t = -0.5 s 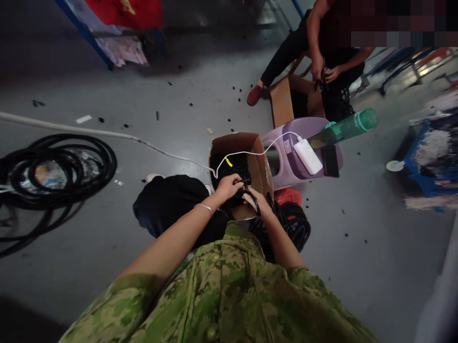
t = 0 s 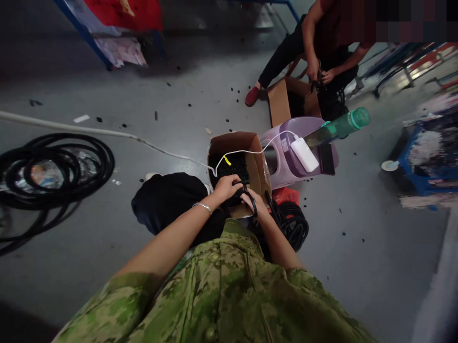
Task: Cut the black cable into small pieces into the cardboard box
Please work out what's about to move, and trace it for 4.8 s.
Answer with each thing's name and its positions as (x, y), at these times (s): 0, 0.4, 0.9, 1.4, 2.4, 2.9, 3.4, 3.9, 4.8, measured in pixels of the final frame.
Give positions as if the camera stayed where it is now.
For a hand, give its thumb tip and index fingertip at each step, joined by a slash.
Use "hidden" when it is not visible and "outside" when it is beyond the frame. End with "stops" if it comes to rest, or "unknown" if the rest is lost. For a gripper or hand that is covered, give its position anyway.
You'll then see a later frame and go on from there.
black-handled scissors: (247, 193) (247, 194) (247, 195) (248, 193) (247, 195) (248, 194) (247, 198) (243, 205) (250, 197)

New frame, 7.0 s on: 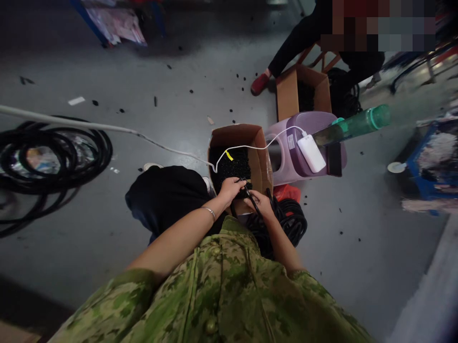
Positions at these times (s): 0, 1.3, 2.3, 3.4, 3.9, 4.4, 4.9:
left hand: (247, 182)/(244, 187) (245, 191)/(245, 192) (244, 182)/(246, 186) (248, 182)/(244, 189) (246, 184)/(244, 189) (247, 187)/(244, 188) (248, 187)/(246, 189)
right hand: (244, 200)/(245, 193) (249, 200)/(249, 199) (247, 198)/(248, 203) (245, 199)/(248, 207) (245, 201)/(247, 209) (249, 196)/(247, 198) (248, 197)/(249, 198)

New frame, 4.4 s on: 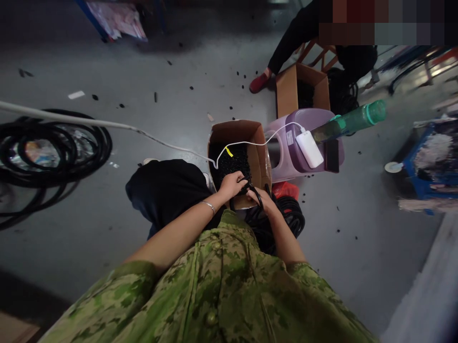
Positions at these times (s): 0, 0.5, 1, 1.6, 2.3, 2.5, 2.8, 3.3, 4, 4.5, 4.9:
black cable: (232, 202) (232, 202) (236, 199) (232, 201) (241, 192) (242, 190) (242, 191) (232, 201) stops
right hand: (248, 191)/(246, 193) (247, 191)/(248, 193) (246, 193)/(254, 203) (250, 189)/(249, 196) (246, 189)/(246, 196) (246, 192)/(249, 202) (245, 194)/(250, 205) (250, 191)/(248, 196) (249, 189)/(250, 198) (245, 194)/(247, 205) (250, 193)/(250, 200)

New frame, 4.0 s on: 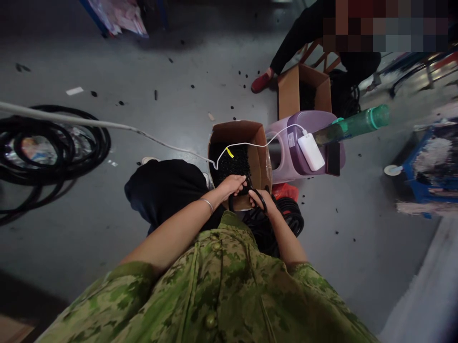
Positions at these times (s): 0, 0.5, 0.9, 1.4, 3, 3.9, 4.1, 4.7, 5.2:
black-handled scissors: (253, 190) (250, 194) (254, 193) (255, 191) (256, 196) hidden hidden (252, 192) (262, 184)
left hand: (245, 176)/(246, 185) (244, 178)/(244, 185) (246, 180)/(246, 186) (247, 182)/(247, 187) (242, 177)/(244, 182) (246, 183)/(245, 186) (246, 181)/(244, 183) (247, 180)/(244, 183) (249, 189)/(252, 186)

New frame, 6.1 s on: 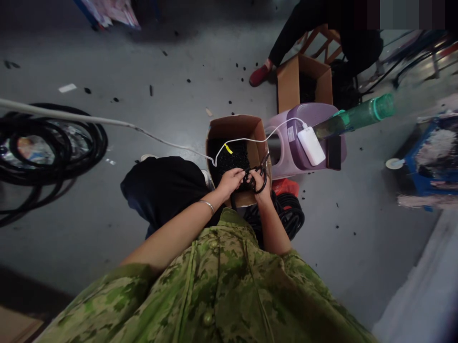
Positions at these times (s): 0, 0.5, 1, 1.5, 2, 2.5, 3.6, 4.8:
black-handled scissors: (259, 171) (254, 189) (255, 188) (255, 188) (251, 193) (251, 194) (253, 194) hidden
left hand: (245, 173)/(246, 174) (246, 173)/(248, 174) (247, 177)/(250, 177) (246, 178)/(250, 180) (243, 177)/(245, 182) (241, 177)/(242, 181) (245, 180)/(246, 185) (240, 179)/(241, 181)
right hand: (252, 170)/(251, 174) (247, 192)/(248, 191) (247, 191)/(248, 189) (247, 189)/(250, 192) (245, 193)/(252, 203) stops

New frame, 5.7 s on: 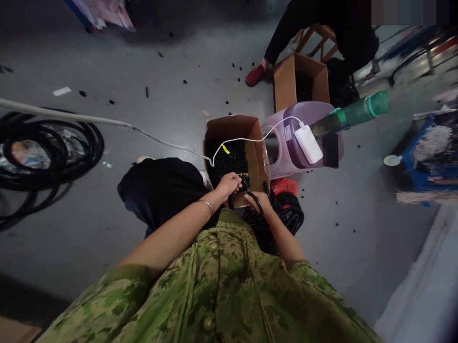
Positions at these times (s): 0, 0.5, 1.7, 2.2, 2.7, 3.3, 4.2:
black cable: (230, 199) (230, 199) (240, 187) (240, 187) (235, 198) (236, 195) (233, 188)
left hand: (240, 179)/(241, 181) (240, 179)/(240, 181) (240, 182)/(237, 182) (241, 183)/(238, 182) (240, 177)/(240, 180) (241, 176)/(241, 177) (235, 165)/(234, 167)
right hand: (245, 194)/(252, 204) (243, 196)/(253, 205) (246, 196)/(254, 200) (246, 198)/(252, 204) (250, 193)/(243, 200) (247, 194)/(242, 199) (236, 202)/(238, 201)

